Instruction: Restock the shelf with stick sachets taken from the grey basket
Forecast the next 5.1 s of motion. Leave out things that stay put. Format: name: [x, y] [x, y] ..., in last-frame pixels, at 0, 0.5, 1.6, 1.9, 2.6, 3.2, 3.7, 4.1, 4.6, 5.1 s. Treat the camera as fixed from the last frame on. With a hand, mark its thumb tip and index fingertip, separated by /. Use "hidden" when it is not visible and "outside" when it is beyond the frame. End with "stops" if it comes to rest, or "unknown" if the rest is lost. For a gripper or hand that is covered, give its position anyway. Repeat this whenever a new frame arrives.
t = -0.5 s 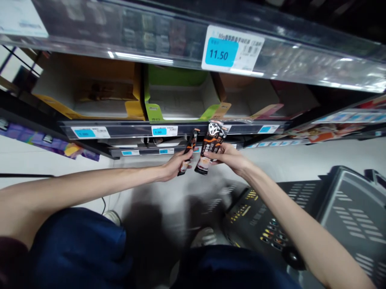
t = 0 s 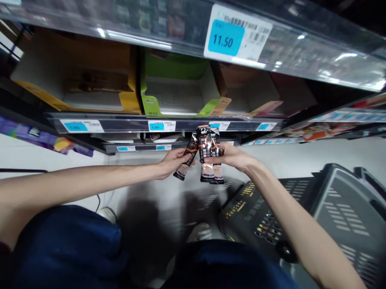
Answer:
black and orange stick sachet: [216, 155] [213, 156] [205, 156] [205, 158] [204, 160] [207, 150] [208, 157] [205, 158] [186, 146] [161, 140]
black and orange stick sachet: [206, 154] [204, 154] [191, 158] [191, 159] [192, 160] [195, 178] [191, 175] [189, 173] [166, 209] [167, 206]
black and orange stick sachet: [189, 154] [191, 154] [180, 158] [180, 159] [181, 159] [186, 174] [183, 170] [178, 172] [151, 199] [152, 195]
left hand: [195, 155]/[194, 156] [197, 159]/[197, 154] [195, 163]/[191, 158] [196, 164]/[190, 160] [196, 164]/[191, 161] [195, 186]/[199, 182] [191, 186]/[193, 180] [186, 186]/[187, 180] [153, 214]/[161, 208] unknown
right hand: [206, 163]/[203, 158] [206, 164]/[200, 157] [201, 163]/[200, 159] [201, 165]/[202, 162] [199, 158]/[201, 162] [199, 153]/[201, 158] [205, 163]/[217, 168] [199, 172]/[195, 168] [186, 151]/[189, 144] [162, 138]/[160, 131]

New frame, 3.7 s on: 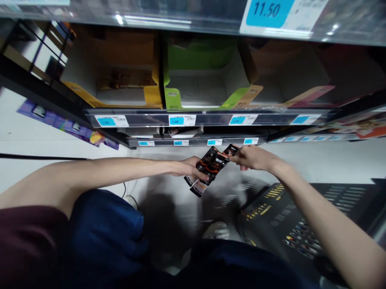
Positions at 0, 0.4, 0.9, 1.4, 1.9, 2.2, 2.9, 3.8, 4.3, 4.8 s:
black and orange stick sachet: [229, 153] [225, 154] [204, 141] [179, 134] [178, 134] [174, 134] hidden hidden hidden hidden
black and orange stick sachet: [210, 170] [208, 169] [183, 202] [184, 200] [186, 198] [186, 197] [191, 153] [201, 130] [192, 143] [191, 142]
black and orange stick sachet: [201, 165] [197, 166] [169, 191] [170, 188] [170, 185] [172, 184] [180, 154] [185, 156] [188, 168] [187, 171]
left hand: [211, 181]/[212, 176] [205, 182]/[205, 175] [171, 205]/[178, 201] unknown
right hand: [226, 159]/[240, 165] [218, 168]/[214, 163] [205, 145]/[208, 139] [180, 133]/[178, 126] [178, 136]/[178, 130] [175, 133]/[173, 130] [199, 139]/[203, 140] [212, 121]/[213, 120] [197, 128]/[198, 129] [195, 129]/[197, 128]

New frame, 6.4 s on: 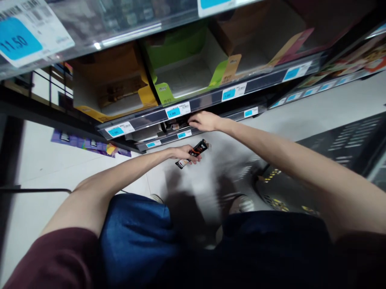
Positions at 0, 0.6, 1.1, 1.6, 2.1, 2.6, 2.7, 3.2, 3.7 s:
black and orange stick sachet: [193, 153] [199, 130] [200, 132] [200, 132] [202, 133] [213, 144] [214, 144] [215, 148] [218, 147]
left hand: [199, 163]/[200, 160] [202, 147]/[200, 141] [202, 144]/[199, 145] [202, 142]/[199, 142] [204, 147]/[202, 147] [201, 149]/[199, 145] [202, 149]/[200, 144] [203, 153]/[201, 148] [204, 152]/[201, 147]
right hand: [190, 125]/[189, 125] [201, 119]/[206, 119] [204, 124]/[200, 116] [201, 123]/[205, 119] [200, 125]/[205, 121] [230, 144]/[228, 142] [222, 141]/[225, 138] [211, 138]/[220, 135] [202, 146]/[205, 143]

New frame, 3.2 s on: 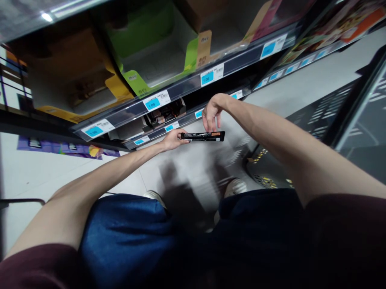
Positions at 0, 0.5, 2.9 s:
right hand: [198, 127]/[206, 123] [188, 136]/[191, 133] [161, 115]/[160, 113]

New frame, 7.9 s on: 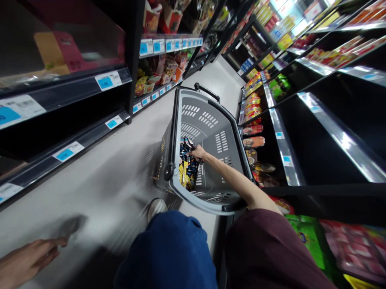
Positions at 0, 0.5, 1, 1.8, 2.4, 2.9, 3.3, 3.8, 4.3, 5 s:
black and orange stick sachet: hidden hidden [208, 119] outside [13, 199] [1, 205] outside [2, 206] [8, 207] outside
black and orange stick sachet: hidden hidden hidden [43, 245] [30, 233] outside [10, 195] [23, 195] [24, 197] [12, 194]
black stick sachet with pink cup picture: hidden hidden [201, 135] [30, 254] [28, 218] [1, 214] outside [3, 127] [6, 128] outside
right hand: [188, 154]/[193, 156] [177, 167]/[180, 157] [197, 130]/[200, 127] [49, 221]/[26, 234] [22, 244]/outside [15, 227]/[2, 206] outside/[27, 147] outside/[32, 143] outside/[33, 144] outside/[10, 143]

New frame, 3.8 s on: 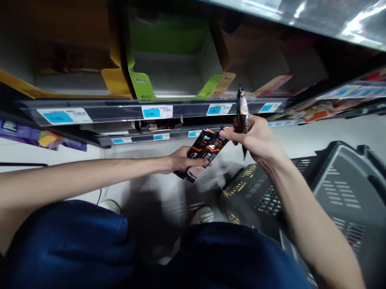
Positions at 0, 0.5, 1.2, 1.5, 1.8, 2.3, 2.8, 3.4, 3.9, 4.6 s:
black and orange stick sachet: [197, 150] [198, 152] [197, 151] [196, 147] [199, 145] [194, 151] [192, 160] [209, 153] [215, 145] [210, 139]
black and orange stick sachet: [210, 153] [210, 154] [218, 152] [217, 148] [222, 143] [242, 127] [222, 143] [233, 140] [244, 135] [245, 138]
black stick sachet with pink cup picture: [242, 119] [242, 120] [245, 116] [246, 118] [230, 109] [255, 114] [231, 128] [240, 122] [255, 117] [254, 122]
left hand: [210, 163]/[210, 160] [209, 172]/[212, 164] [210, 174]/[205, 166] [214, 171]/[205, 165] [217, 170]/[212, 161] [209, 162]/[207, 147] [197, 165]/[217, 164] [215, 167]/[213, 160] [211, 156]/[208, 155] [199, 145]/[197, 139]
right hand: [218, 133]/[234, 130] [219, 135]/[235, 131] [229, 123]/[236, 128] [232, 133]/[228, 126] [224, 153]/[219, 130] [236, 120]/[235, 126] [216, 144]/[219, 137] [220, 138]/[231, 132] [229, 132]/[239, 126] [233, 135]/[242, 131]

